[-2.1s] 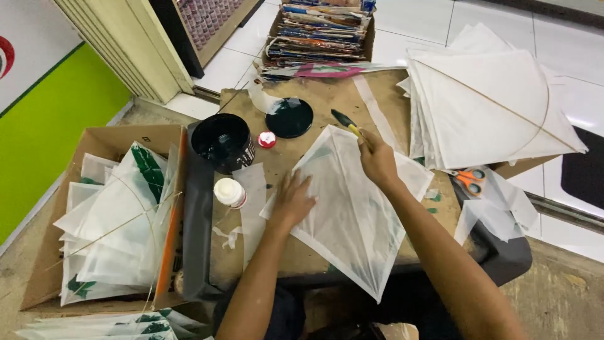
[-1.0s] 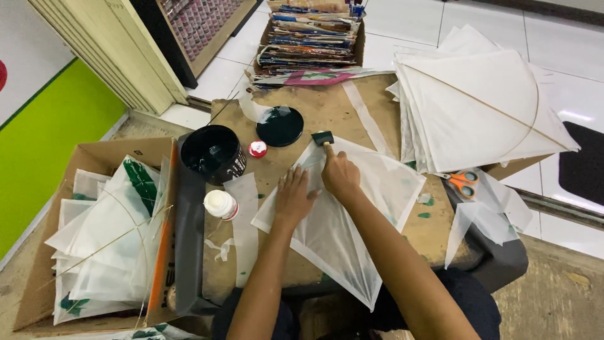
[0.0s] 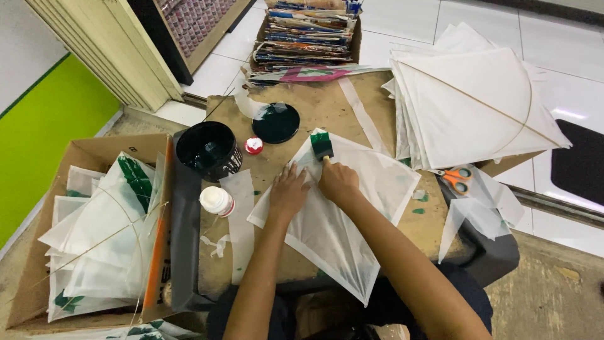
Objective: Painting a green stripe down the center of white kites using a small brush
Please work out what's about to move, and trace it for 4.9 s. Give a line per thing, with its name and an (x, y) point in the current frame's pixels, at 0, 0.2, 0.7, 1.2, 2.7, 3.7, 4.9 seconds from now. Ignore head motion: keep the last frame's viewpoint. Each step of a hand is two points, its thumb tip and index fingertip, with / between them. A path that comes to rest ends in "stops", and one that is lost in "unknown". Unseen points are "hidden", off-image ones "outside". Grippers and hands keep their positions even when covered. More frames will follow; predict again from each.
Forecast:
small paintbrush with yellow handle: (325, 156) (327, 163) (334, 185) (345, 221) (361, 293) (347, 182) (284, 138)
left hand: (311, 183)/(307, 168) (313, 183)/(307, 169) (312, 183)/(307, 169) (313, 183)/(308, 169) (327, 215)/(328, 201) (301, 191)/(303, 182) (289, 202)/(275, 187)
right hand: (327, 178)/(324, 163) (329, 184)/(327, 170) (339, 209)/(335, 194) (351, 252)/(346, 230) outside/(363, 304) (361, 204)/(363, 179) (356, 182)/(356, 168)

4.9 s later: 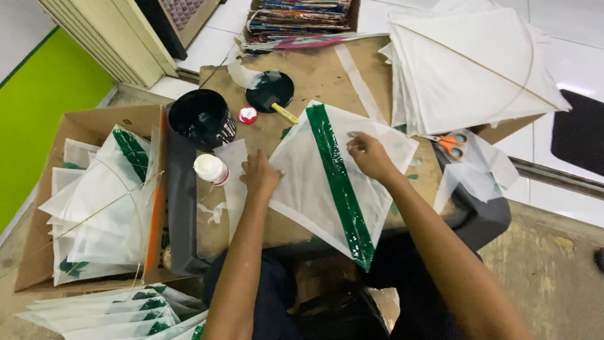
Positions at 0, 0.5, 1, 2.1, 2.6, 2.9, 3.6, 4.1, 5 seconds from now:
white diamond kite: (337, 177) (346, 186) (332, 164) outside outside outside outside outside hidden
left hand: (280, 172)/(267, 158) (283, 184)/(263, 171) (260, 152)/(260, 145) outside outside outside outside (63, 281)/(66, 258) (427, 151)/(432, 140)
right hand: (347, 149)/(347, 136) (346, 168)/(340, 152) (370, 148)/(375, 128) (127, 264)/(102, 246) (156, 338)/(152, 328) outside/(168, 329) outside/(150, 322) (129, 264)/(128, 244) (477, 147)/(482, 135)

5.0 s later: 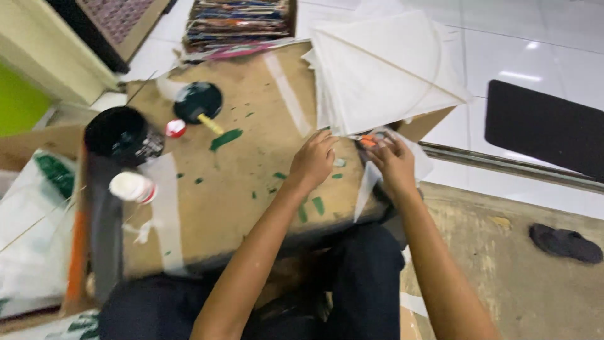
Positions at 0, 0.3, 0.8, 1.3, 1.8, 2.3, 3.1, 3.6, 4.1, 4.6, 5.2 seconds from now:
white diamond kite: (382, 71) (382, 71) (382, 71) (383, 66) (381, 67) (381, 68) (397, 60) (277, 92) (263, 180) (266, 183) (263, 171)
left hand: (331, 151)/(338, 139) (343, 141)/(348, 132) (350, 139)/(353, 130) (343, 135)/(349, 131) (341, 131)/(347, 129) (340, 134)/(348, 130) (317, 51)/(328, 49) (115, 84)/(109, 80) (178, 185)/(162, 171) (221, 208)/(206, 181) (219, 206)/(206, 183)
right hand: (379, 143)/(386, 131) (382, 140)/(390, 128) (383, 134)/(391, 123) (383, 134)/(391, 123) (388, 138)/(395, 125) (380, 138)/(389, 122) (400, 121)/(446, 115) (297, 145)/(360, 115) (284, 193)/(325, 159) (265, 228)/(280, 188) (263, 223)/(277, 183)

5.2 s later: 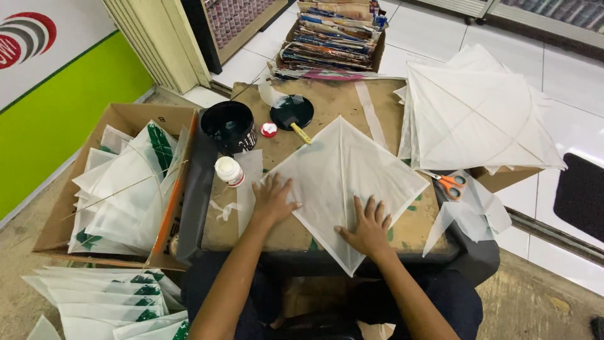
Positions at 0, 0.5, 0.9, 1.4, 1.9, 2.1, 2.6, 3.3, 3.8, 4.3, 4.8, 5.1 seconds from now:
small paintbrush with yellow handle: (295, 127) (295, 127) (295, 127) (295, 124) (340, 114) (354, 117) (343, 120) (338, 123) (338, 126) (337, 136) stops
left hand: (300, 203)/(291, 180) (311, 191)/(306, 172) (305, 178)/(302, 160) (308, 176)/(302, 156) (312, 178)/(305, 158) (314, 178)/(307, 159) (313, 172)/(301, 151) (313, 171)/(302, 153) (316, 176)/(304, 154) (314, 177)/(303, 155) (346, 215)/(350, 191) (348, 216)/(349, 190)
right hand: (337, 229)/(356, 197) (332, 204)/(348, 175) (310, 158)/(312, 138) (302, 140)/(302, 127) (351, 118)/(348, 117) (361, 127)/(362, 123) (343, 135)/(344, 123) (338, 139)/(338, 127) (338, 139)/(337, 133) (336, 151)/(338, 146) (339, 150)/(341, 146) (336, 155)/(339, 152)

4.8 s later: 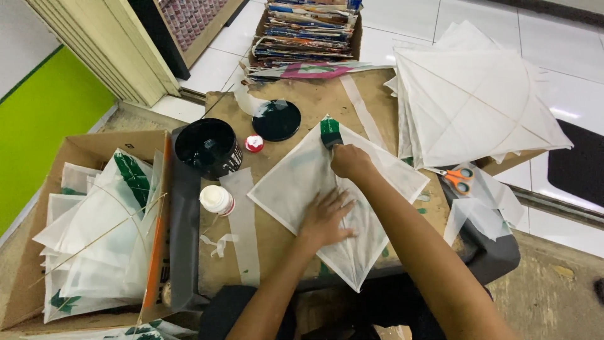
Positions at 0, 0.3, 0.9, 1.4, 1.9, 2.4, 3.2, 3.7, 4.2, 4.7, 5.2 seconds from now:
small paintbrush with yellow handle: (334, 144) (334, 147) (338, 168) (342, 181) (343, 182) (341, 184) (344, 204) (348, 224) (350, 237) (349, 238) (354, 281)
left hand: (355, 233)/(355, 204) (357, 233)/(354, 202) (364, 234)/(352, 211) (364, 230)/(355, 198) (329, 204)/(317, 180) (331, 204)/(316, 179) (358, 269)/(338, 223) (348, 260)/(329, 219) (343, 261)/(325, 222) (329, 220)/(325, 201) (328, 220)/(326, 201)
right hand: (337, 160)/(338, 154) (335, 166)/(336, 161) (335, 192)/(337, 189) (338, 206)/(342, 208) (343, 204)/(346, 203) (343, 205)/(347, 206) (343, 225)/(347, 224) (348, 251)/(350, 251) (347, 263)/(353, 264) (349, 262)/(354, 258) (356, 309)/(361, 309)

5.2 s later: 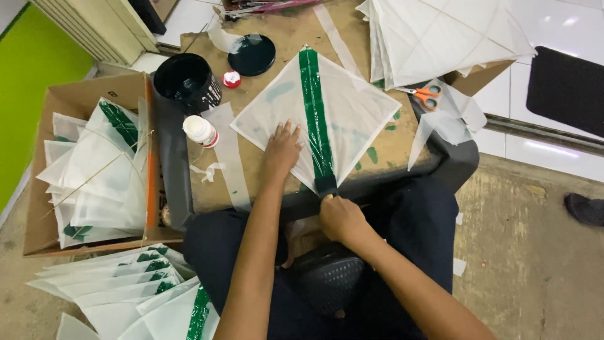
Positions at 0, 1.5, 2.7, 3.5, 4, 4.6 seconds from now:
small paintbrush with yellow handle: (327, 192) (260, 57) hidden (204, 121) hidden hidden
white diamond kite: (316, 118) (316, 118) (222, 91) outside outside (156, 330)
left hand: (303, 142)/(300, 127) (263, 107)/(251, 93) (74, 110)/(75, 101) outside outside outside
right hand: (329, 212)/(333, 213) (271, 68)/(272, 35) (297, 53)/outside (124, 274)/(108, 252) (143, 319)/(132, 296) (157, 288)/(156, 268)

